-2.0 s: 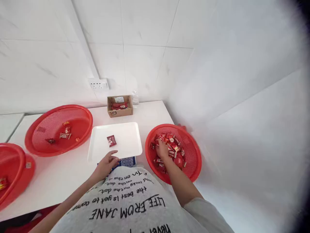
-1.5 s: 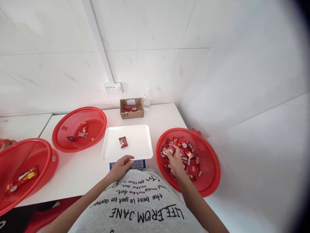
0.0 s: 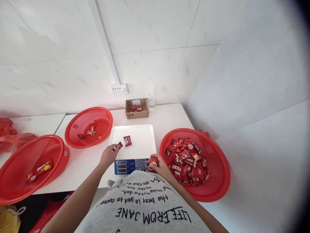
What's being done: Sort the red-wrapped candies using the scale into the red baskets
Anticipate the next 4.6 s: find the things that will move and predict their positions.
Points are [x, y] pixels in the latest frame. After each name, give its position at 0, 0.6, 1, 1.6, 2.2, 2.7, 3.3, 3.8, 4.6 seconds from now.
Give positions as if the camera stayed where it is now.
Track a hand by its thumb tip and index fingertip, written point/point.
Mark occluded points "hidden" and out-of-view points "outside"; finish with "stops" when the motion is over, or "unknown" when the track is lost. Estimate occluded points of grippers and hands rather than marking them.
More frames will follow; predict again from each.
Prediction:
red candy with white logo: [118, 147] [120, 147] [123, 148] [127, 146] [133, 152] [141, 158] [132, 158] [132, 156] [132, 159]
dark red candy with round logo: [154, 160] [155, 159] [155, 159] [153, 158] [143, 146] stops
left hand: [118, 148]/[118, 147] [117, 147]/[120, 144] [123, 147]/[123, 148] [128, 148]/[129, 142] [126, 145]/[129, 139] [143, 157]/[144, 149] [134, 154]/[133, 149] [133, 153]/[132, 147] [133, 154]/[132, 150]
right hand: [149, 163]/[151, 157] [150, 162]/[152, 156] [151, 162]/[152, 156] [149, 161]/[152, 149] [142, 157]/[149, 142] [164, 156]/[162, 150] [175, 164]/[174, 154] [188, 162]/[185, 157] [184, 160]/[180, 155]

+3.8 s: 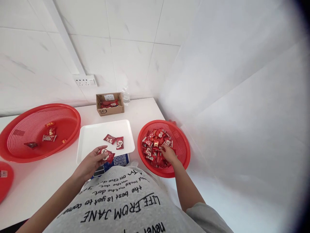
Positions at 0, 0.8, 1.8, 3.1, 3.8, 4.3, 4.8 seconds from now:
left hand: [109, 153]/[108, 146] [109, 153]/[108, 149] [111, 153]/[111, 149] [114, 153]/[114, 148] [114, 154]/[114, 151] [111, 155]/[112, 151] [111, 157]/[110, 151]
right hand: [162, 149]/[160, 146] [158, 148]/[155, 144] [149, 144]/[149, 144] [129, 147]/[127, 146] [148, 158]/[151, 147] [160, 142]/[159, 146] [151, 140]/[149, 142]

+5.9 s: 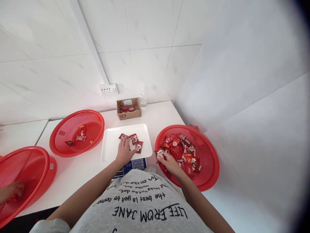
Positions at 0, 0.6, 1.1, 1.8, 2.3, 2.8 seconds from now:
dark red candy with round logo: [139, 147] [139, 147] [138, 149] [134, 142] [133, 147] [133, 148]
dark red candy with white label: [134, 138] [134, 142] [134, 140] [129, 135] [130, 139] [130, 141]
left hand: [137, 148]/[132, 138] [133, 151]/[135, 140] [139, 152]/[139, 142] [135, 149]/[134, 138] [131, 148]/[129, 139] [130, 145]/[123, 136]

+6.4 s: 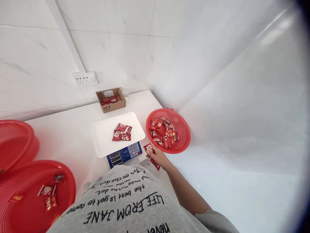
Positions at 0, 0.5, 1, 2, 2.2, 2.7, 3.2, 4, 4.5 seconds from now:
dark red candy with round logo: [125, 137] [125, 137] [125, 137] [121, 135] [120, 135] hidden hidden [72, 131] [72, 131]
bright red patterned candy: [123, 129] [123, 129] [123, 129] [123, 129] [123, 129] [123, 129] [123, 129] [112, 126] [66, 149]
dark red candy with white label: [128, 130] [128, 130] [128, 130] [128, 130] [128, 130] [128, 130] [128, 130] [113, 126] [61, 142]
red candy with white picture: [149, 150] [149, 150] [150, 148] [156, 139] [155, 139] [155, 142] [157, 141] stops
red candy with pale lettering: [155, 164] [155, 165] [156, 163] [161, 151] [161, 151] hidden hidden hidden [157, 150]
right hand: [147, 151]/[147, 152] [147, 152]/[147, 153] [148, 150]/[148, 151] [156, 139]/[155, 142] [155, 140]/[155, 142] [154, 142]/[154, 143] [155, 141]/[155, 143] [154, 139]/[156, 142] [153, 139]/[155, 142]

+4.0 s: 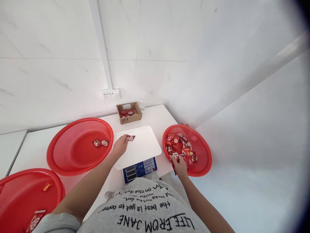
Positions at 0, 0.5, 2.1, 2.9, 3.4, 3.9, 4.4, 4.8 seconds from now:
bright red patterned candy: [130, 138] [89, 157] [91, 148] stops
dark red candy with white label: [132, 138] [87, 149] hidden hidden hidden hidden hidden hidden
red candy with white picture: [175, 157] [175, 156] [138, 152] stops
red candy with pale lettering: hidden [175, 169] [139, 142] stops
large orange-red packet: hidden hidden hidden hidden hidden hidden [147, 159] [140, 164]
small bunch of red candies: hidden hidden hidden hidden hidden hidden [155, 154] [147, 162]
left hand: [127, 138]/[129, 138] [84, 147]/[84, 147] [115, 161]/[114, 157] [116, 156]/[115, 152] [118, 157]/[117, 154] [119, 157]/[118, 154] [137, 154]/[142, 152] [143, 166]/[143, 156]
right hand: [172, 156]/[174, 160] [171, 155]/[172, 159] [146, 144]/[145, 140] [171, 155]/[172, 150] [171, 157]/[172, 151] unknown

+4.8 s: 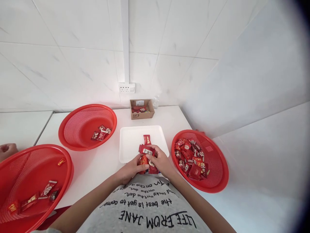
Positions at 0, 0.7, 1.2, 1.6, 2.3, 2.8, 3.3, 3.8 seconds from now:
large orange-red packet: [144, 162] [138, 159] [141, 165] [136, 144] [136, 140] stops
small bunch of red candies: [152, 162] [155, 161] [155, 162] [159, 164] [150, 161] [147, 159] [146, 164] [129, 161]
left hand: [148, 165]/[149, 154] [138, 160]/[136, 144] [140, 161]/[140, 155] [134, 145]/[132, 138] [144, 155]/[144, 155] [139, 149]/[142, 149] [151, 158]/[151, 152] [135, 155]/[135, 150]
right hand: [148, 155]/[147, 147] [151, 153]/[151, 149] [149, 156]/[153, 153] [155, 159]/[158, 157] [149, 162]/[148, 153] [156, 155]/[156, 147] [164, 150]/[163, 141] [185, 166]/[186, 156]

